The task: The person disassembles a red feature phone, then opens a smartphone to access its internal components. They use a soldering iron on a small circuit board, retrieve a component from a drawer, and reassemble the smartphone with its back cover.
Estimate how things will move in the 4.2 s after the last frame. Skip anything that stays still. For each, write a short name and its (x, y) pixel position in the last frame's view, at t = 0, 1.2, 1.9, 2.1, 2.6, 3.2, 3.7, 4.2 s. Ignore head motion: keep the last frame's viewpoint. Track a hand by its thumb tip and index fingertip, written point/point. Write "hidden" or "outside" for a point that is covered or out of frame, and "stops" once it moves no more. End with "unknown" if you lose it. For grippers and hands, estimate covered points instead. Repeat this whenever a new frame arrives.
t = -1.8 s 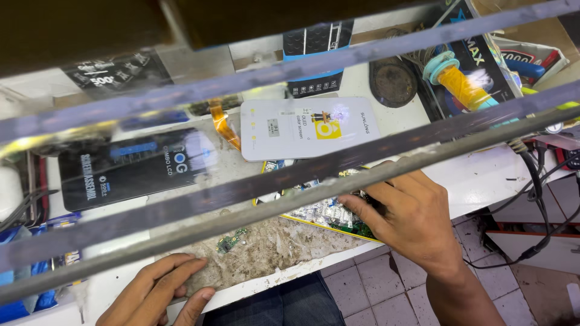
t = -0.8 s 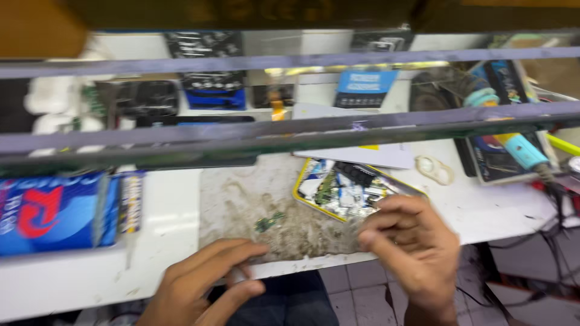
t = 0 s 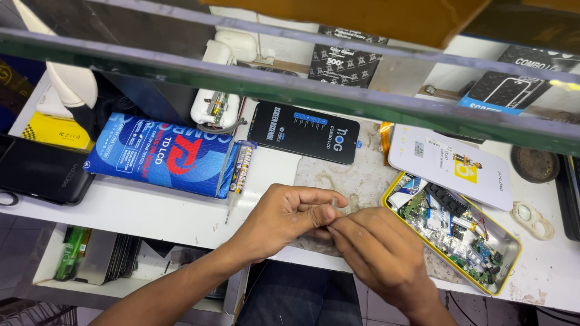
white tin lid: (450, 166) (450, 166) (450, 166) (450, 166) (450, 166) (451, 151) (475, 196) (454, 212)
small clear plastic packet: (332, 216) (330, 203) (333, 208) (331, 208) hidden hidden hidden hidden
left hand: (331, 210)/(343, 204) (327, 211)/(339, 198) (315, 210)/(334, 186) (319, 213)/(334, 186) (345, 236)/(355, 207) (347, 233)/(356, 216) (347, 235)/(353, 219) (349, 238)/(355, 222)
right hand: (335, 228)/(339, 216) (331, 212)/(338, 207) (342, 206)/(349, 196) (338, 218)/(344, 203) (461, 237)/(465, 229) (464, 195)/(481, 150) (477, 244)/(500, 187) (449, 260)/(469, 206)

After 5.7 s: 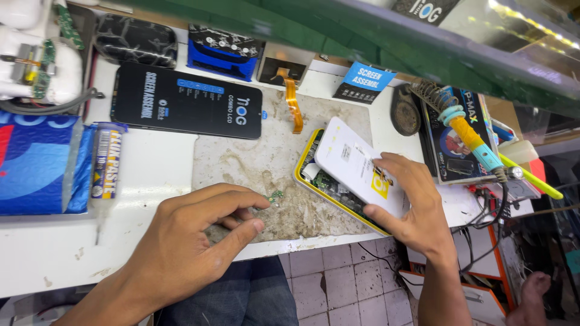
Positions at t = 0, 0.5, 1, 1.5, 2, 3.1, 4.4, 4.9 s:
white tin lid: (361, 170) (347, 183) (344, 183) (346, 179) (345, 248) outside outside outside
yellow tin of spare parts: (331, 186) (331, 186) (331, 186) (328, 197) (318, 257) outside hidden hidden
black replacement phone screen: (188, 101) (188, 101) (188, 101) (188, 101) (188, 101) (188, 101) (188, 101) (172, 84)
left hand: (259, 226)/(265, 204) (257, 229)/(264, 208) (259, 232)/(264, 197) (291, 210)/(296, 170) (286, 223)/(276, 177) outside outside (20, 324)/(4, 306)
right hand: (367, 209)/(379, 164) (350, 223)/(361, 177) (347, 223)/(352, 177) (346, 215)/(350, 170) (336, 275)/(361, 217) outside/(109, 322) (153, 226)/(140, 194) (178, 127)/(172, 18)

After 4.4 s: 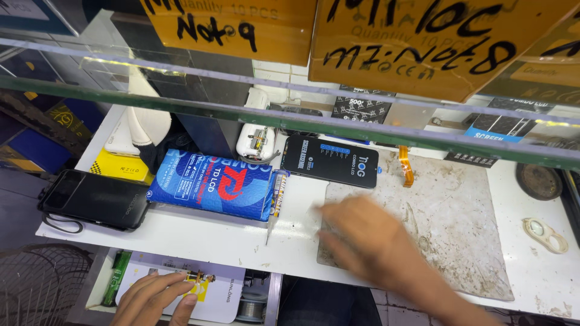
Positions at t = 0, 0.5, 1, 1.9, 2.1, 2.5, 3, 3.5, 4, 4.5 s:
black replacement phone screen: (330, 162) (324, 154) (363, 171) (415, 199) (425, 198) (429, 202) stops
opened smartphone body: hidden hidden (327, 182) (379, 203) (398, 195) (438, 180) (443, 179) stops
left hand: (191, 295)/(188, 285) (237, 295)/(232, 281) (282, 294)/(274, 276) (392, 225)/(395, 164) (405, 222)/(404, 163) (399, 225)/(408, 173) (402, 218)/(415, 172) (405, 220)/(417, 173) (398, 215)/(416, 174) (395, 214)/(414, 174)
right hand: (325, 238)/(323, 216) (331, 180)/(333, 119) (371, 203)/(384, 135) (421, 253)/(450, 208) (411, 262)/(439, 226) (412, 262)/(434, 230) (409, 269)/(429, 224) (395, 271)/(424, 228) (380, 266)/(410, 212) (378, 265)/(404, 210)

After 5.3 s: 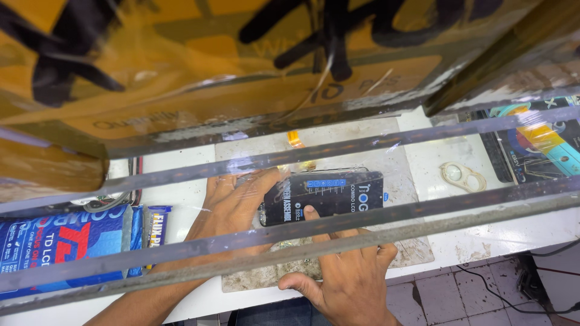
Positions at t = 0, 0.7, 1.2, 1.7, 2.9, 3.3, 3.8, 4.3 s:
black replacement phone screen: (324, 199) (323, 199) (335, 210) (397, 196) (374, 203) stops
opened smartphone body: (317, 174) (312, 175) (306, 183) (319, 201) (262, 211) stops
left hand: (286, 234)/(279, 173) (288, 240)/(281, 175) (302, 245)/(300, 194) (300, 232)/(301, 167) (316, 288)/(309, 198) (315, 290)/(307, 204) (313, 296)/(300, 210) (313, 295)/(301, 206)
right hand: (279, 287)/(313, 217) (278, 286)/(308, 218) (341, 234)/(352, 186) (403, 223)/(428, 161) (326, 279)/(343, 220) (309, 290)/(340, 226) (321, 293)/(350, 263) (374, 251)/(409, 202)

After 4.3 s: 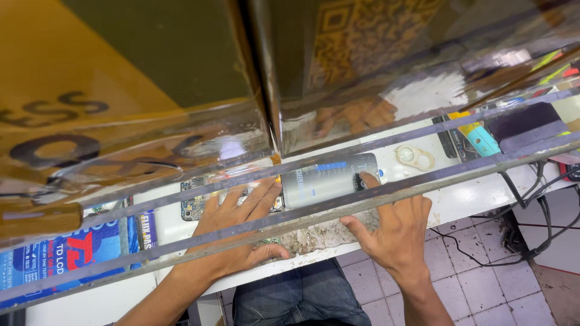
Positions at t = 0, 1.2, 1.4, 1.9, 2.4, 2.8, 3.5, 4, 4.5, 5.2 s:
right hand: (337, 219)/(365, 175) (301, 247)/(336, 194) (312, 240)/(342, 193) (368, 196)/(383, 169) (375, 196)/(395, 165) (377, 199)/(397, 168) (296, 237)/(317, 193) (298, 248)/(322, 201) (294, 241)/(318, 193) (295, 242)/(317, 191)

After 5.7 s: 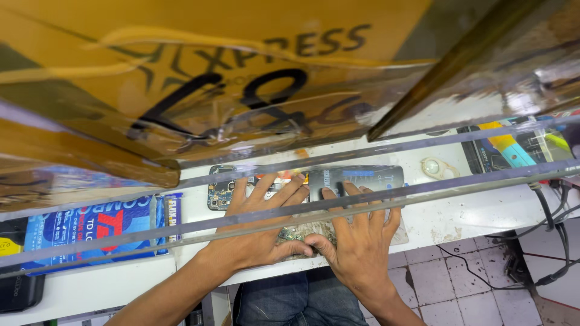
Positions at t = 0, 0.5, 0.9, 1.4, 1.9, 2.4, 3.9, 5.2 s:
left hand: (314, 256)/(303, 191) (312, 253)/(305, 189) (314, 258)/(304, 189) (316, 257)/(304, 191) (315, 257)/(302, 189) (318, 255)/(304, 190) (314, 237)/(306, 189) (328, 218)/(343, 168)
right hand: (306, 240)/(328, 195) (307, 244)/(322, 203) (320, 238)/(343, 210) (323, 225)/(348, 174) (349, 224)/(369, 197) (375, 207)/(388, 189) (391, 214)/(395, 197) (415, 197)/(436, 173)

